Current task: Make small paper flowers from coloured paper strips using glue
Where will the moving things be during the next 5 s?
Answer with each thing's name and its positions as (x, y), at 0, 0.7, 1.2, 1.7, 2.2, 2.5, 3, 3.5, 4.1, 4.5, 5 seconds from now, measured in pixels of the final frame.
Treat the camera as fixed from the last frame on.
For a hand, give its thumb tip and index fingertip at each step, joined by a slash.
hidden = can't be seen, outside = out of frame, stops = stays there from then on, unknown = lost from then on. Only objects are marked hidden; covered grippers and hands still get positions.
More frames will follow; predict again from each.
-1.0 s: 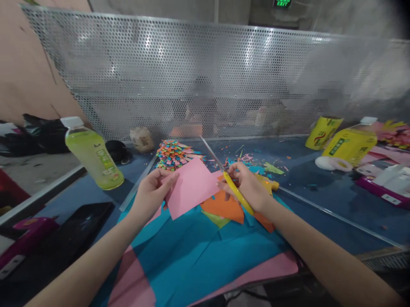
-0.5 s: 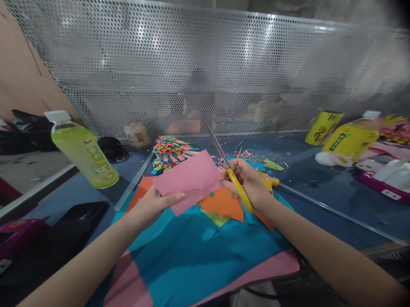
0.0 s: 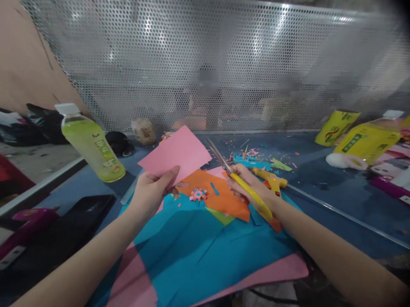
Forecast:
yellow and red handled scissors: (236, 177) (233, 182) (232, 182) (233, 182) (233, 182) (232, 181) (233, 181) (234, 181) (262, 164) (277, 155) (272, 153)
small pink paper sheet: (176, 155) (176, 156) (176, 156) (178, 158) (185, 160) (185, 160) (189, 165) (194, 171) (190, 169) (192, 170) (187, 164)
left hand: (179, 171)/(178, 178) (180, 170)/(175, 181) (180, 170)/(178, 178) (183, 173)/(182, 181) (185, 176)/(182, 182) (185, 176)/(182, 182) (190, 179)/(190, 186) (194, 184)/(192, 195) (194, 182)/(190, 192) (193, 182)/(191, 188) (190, 178)/(189, 184)

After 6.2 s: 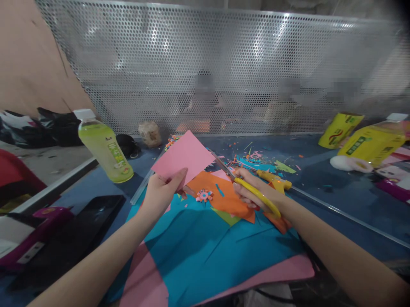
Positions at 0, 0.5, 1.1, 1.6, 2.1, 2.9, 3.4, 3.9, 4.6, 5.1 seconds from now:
yellow and red handled scissors: (241, 182) (241, 181) (243, 179) (287, 158) (247, 176) hidden hidden (241, 185) stops
left hand: (189, 172)/(188, 186) (189, 173)/(189, 185) (191, 174)/(191, 188) (192, 175)/(191, 191) (188, 171)/(189, 182) (190, 173)/(191, 189) (191, 174)/(191, 191) (191, 174)/(191, 190) (192, 174)/(192, 190) (193, 175)/(193, 195)
right hand: (231, 188)/(237, 185) (232, 184)/(237, 184) (231, 180)/(241, 180) (290, 144)/(280, 150) (236, 179)/(244, 179) unknown

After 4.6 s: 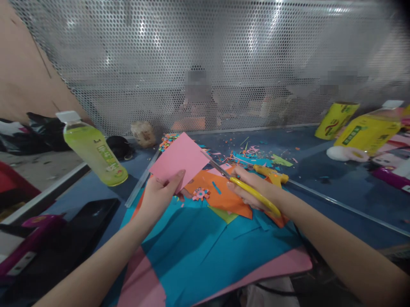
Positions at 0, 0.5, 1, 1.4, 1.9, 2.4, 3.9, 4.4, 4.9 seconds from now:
yellow and red handled scissors: (236, 182) (236, 182) (236, 181) (236, 182) (234, 182) (234, 182) (236, 180) (241, 173) (239, 176)
small pink paper sheet: (180, 160) (182, 161) (183, 163) (186, 164) (188, 164) (192, 166) (201, 176) (181, 182) (167, 187)
left hand: (185, 174)/(187, 190) (186, 175)/(188, 196) (188, 175)/(189, 195) (189, 177)/(188, 199) (190, 177)/(189, 200) (193, 178)/(190, 203) (200, 191)/(199, 206) unknown
right hand: (227, 185)/(236, 185) (227, 187)/(237, 184) (226, 185)/(237, 183) (226, 186)/(236, 183) (226, 187)/(236, 183) (225, 187)/(235, 182) (225, 182)/(235, 177) (228, 176)/(239, 172) (229, 179)/(238, 172)

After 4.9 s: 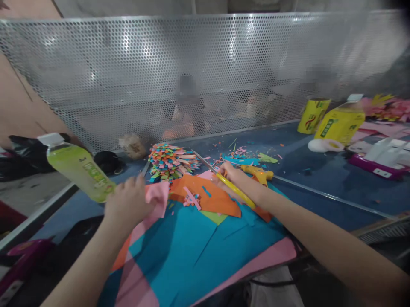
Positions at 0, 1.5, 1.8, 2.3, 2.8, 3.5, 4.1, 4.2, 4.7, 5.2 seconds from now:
yellow and red handled scissors: (224, 180) (218, 184) (215, 189) (214, 191) (217, 194) (216, 199) stops
small pink paper sheet: (157, 198) (135, 216) stops
narrow pink paper strip: (192, 198) (195, 195) (193, 191) (191, 193) (172, 182) stops
left hand: (153, 196)/(149, 179) (187, 195)/(187, 200) (190, 194)/(192, 193) (199, 204)/(198, 205) (179, 185)/(181, 190) (177, 187)/(180, 194) stops
right hand: (214, 183)/(223, 176) (209, 196)/(217, 181) (208, 202)/(214, 187) (204, 203)/(213, 189) (208, 200)/(217, 193) (207, 207)/(216, 199) stops

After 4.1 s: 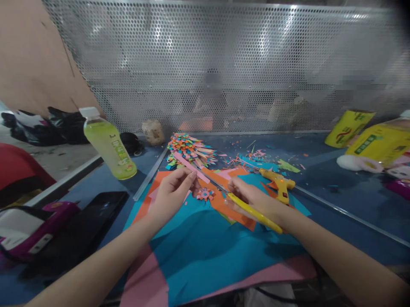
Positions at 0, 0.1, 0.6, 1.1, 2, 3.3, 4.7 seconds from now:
narrow pink paper strip: (192, 168) (192, 168) (191, 168) (192, 168) (193, 170) (195, 171) (200, 175)

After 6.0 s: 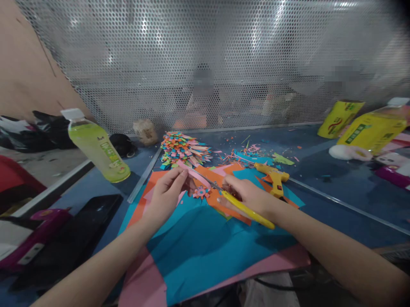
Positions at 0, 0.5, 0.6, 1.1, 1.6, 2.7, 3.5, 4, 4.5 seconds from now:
narrow pink paper strip: (195, 176) (196, 175) (199, 179) (201, 179) (202, 182) (204, 184) (209, 192) (209, 190) (201, 179)
left hand: (189, 172)/(190, 184) (189, 173)/(190, 185) (191, 175)/(192, 186) (192, 176)/(195, 189) (192, 177)/(196, 190) (191, 176)/(194, 188) (205, 180)/(204, 198) (204, 184)/(201, 189) (191, 175)/(191, 182)
right hand: (220, 201)/(228, 196) (220, 202)/(229, 197) (220, 201)/(228, 197) (220, 201)/(227, 196) (219, 202)/(228, 197) (220, 202)/(228, 196) (214, 207)/(224, 189) (219, 206)/(224, 190) (219, 201)/(228, 192)

